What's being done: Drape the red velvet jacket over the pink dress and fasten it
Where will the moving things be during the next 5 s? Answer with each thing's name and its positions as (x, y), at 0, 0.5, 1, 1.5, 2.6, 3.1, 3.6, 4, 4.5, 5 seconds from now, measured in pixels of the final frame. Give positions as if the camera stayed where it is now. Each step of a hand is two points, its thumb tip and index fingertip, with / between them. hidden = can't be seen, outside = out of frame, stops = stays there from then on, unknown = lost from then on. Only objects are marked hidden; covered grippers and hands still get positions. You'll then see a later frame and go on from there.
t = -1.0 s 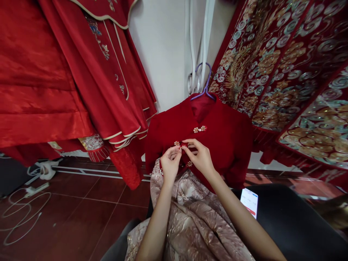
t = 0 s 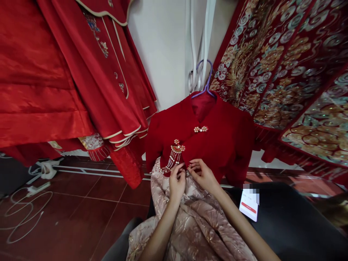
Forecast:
left hand: (183, 171)/(184, 164) (184, 170)/(184, 164) (185, 169)/(183, 166) (184, 169)/(184, 165) (183, 171)/(184, 165) (184, 170)/(182, 169) (184, 171)/(183, 171) (178, 154)/(179, 152) (182, 146)/(181, 144) (183, 143)/(187, 144)
right hand: (190, 168)/(191, 162) (189, 167)/(188, 164) (189, 167)/(187, 165) (188, 164)/(187, 162) (190, 165)/(188, 163) (189, 168)/(188, 166) (188, 170)/(189, 168) (198, 173)/(200, 171) stops

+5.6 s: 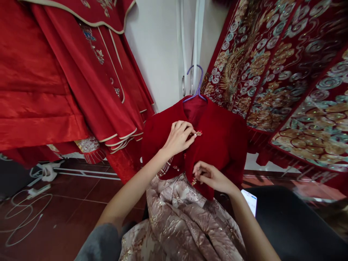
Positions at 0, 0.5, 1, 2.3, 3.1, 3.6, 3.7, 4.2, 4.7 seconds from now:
red velvet jacket: (196, 142) (196, 142) (191, 125) (215, 181) (151, 173) stops
pink brocade dress: (181, 216) (181, 216) (181, 216) (181, 216) (181, 197) (183, 203) (184, 205) (185, 202) (185, 200)
left hand: (195, 136)/(196, 135) (198, 136)/(198, 138) (165, 126)/(168, 109) (159, 158)/(161, 154) (158, 118)/(161, 119) (167, 145)/(169, 148) (173, 141)/(176, 144) (172, 124)/(176, 127) (171, 123)/(173, 125)
right hand: (198, 177)/(197, 175) (210, 140)/(212, 137) (214, 126)/(222, 109) (222, 152)/(220, 146) (242, 118)/(240, 116) (240, 149)/(241, 146) (241, 149)/(241, 146) (245, 147)/(244, 147) (259, 138)/(257, 137)

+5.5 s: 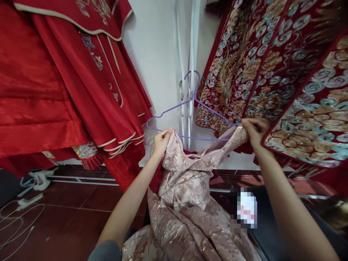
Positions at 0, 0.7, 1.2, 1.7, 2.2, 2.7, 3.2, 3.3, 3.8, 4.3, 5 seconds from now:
red velvet jacket: (157, 178) (157, 178) (157, 178) (157, 178) (157, 178) (155, 173) (155, 169) (155, 166) (193, 133) (199, 128) (198, 127)
pink brocade dress: (188, 202) (186, 198) (185, 196) (188, 195) (188, 193) (182, 216) stops
left hand: (172, 130)/(174, 130) (149, 129)/(152, 129) (146, 130)/(149, 129) (171, 115)/(171, 113) (151, 124)/(155, 128) (159, 153)/(159, 153) (157, 141)/(158, 142) (157, 138)/(158, 139) (155, 113)/(155, 115) (160, 123)/(157, 116) (162, 126)/(160, 122)
right hand: (243, 122)/(242, 122) (223, 112)/(222, 111) (223, 112)/(222, 111) (223, 113)/(221, 112) (238, 123)/(234, 118) unknown

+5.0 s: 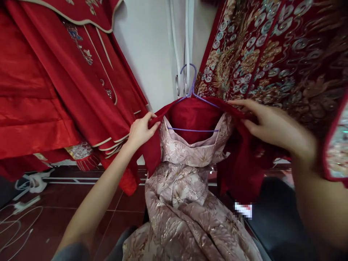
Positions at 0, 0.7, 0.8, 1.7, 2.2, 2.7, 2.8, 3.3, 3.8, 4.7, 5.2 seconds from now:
red velvet jacket: (195, 123) (193, 138) (193, 139) (193, 141) (191, 141) stops
left hand: (159, 123)/(157, 120) (181, 136)/(183, 127) (181, 136)/(179, 129) (188, 137)/(184, 134) (188, 134)/(186, 134) (189, 134)/(190, 134) (191, 133)/(190, 132) (181, 133)/(188, 134) (180, 142)/(192, 145) (176, 151)/(166, 146) (172, 155)/(164, 143)
right hand: (243, 124)/(229, 105) (190, 135)/(190, 128) (190, 135)/(188, 129) (191, 134)/(186, 131) (190, 134)/(190, 129) (190, 135)/(192, 126) (188, 140)/(195, 125) (191, 154)/(195, 140) (202, 157)/(198, 153) (178, 158)/(182, 154) (171, 157)/(174, 152)

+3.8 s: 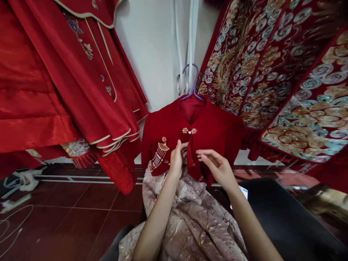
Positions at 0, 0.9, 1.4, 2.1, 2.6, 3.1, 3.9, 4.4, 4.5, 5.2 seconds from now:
left hand: (180, 141)/(191, 145) (176, 150)/(165, 145) (171, 154)/(164, 142) (170, 147)/(167, 142) (167, 147)/(168, 143) (165, 157)/(166, 151) (173, 173)/(169, 163) (169, 169)/(169, 163) (169, 168)/(169, 163) (170, 166)/(171, 162)
right hand: (202, 157)/(198, 153) (178, 157)/(181, 153) (171, 156)/(174, 151) (172, 145)/(172, 144) (172, 144)/(172, 142) (179, 149)/(177, 147) (178, 172)/(177, 169) (177, 166)/(173, 163) (177, 164)/(173, 162) (174, 163)/(172, 161)

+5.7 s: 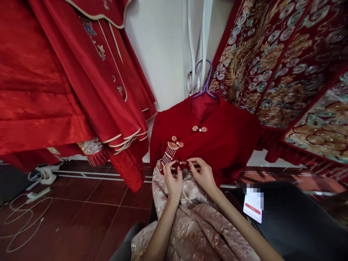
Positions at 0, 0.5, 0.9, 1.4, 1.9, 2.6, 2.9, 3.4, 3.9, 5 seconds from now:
left hand: (178, 168)/(176, 162) (180, 169)/(179, 162) (179, 168)/(179, 165) (180, 168)/(179, 166) (180, 168)/(179, 167) (180, 167)/(179, 165) (181, 166)/(180, 166) (180, 166)/(178, 163) (175, 147)/(176, 144) (205, 132)/(203, 130)
right hand: (191, 163)/(187, 162) (188, 172)/(186, 162) (188, 174)/(185, 163) (188, 173)/(184, 164) (189, 174)/(184, 165) (189, 173)/(184, 165) (189, 173)/(185, 165) (188, 174)/(185, 165) (193, 175)/(193, 172) (203, 178)/(201, 177)

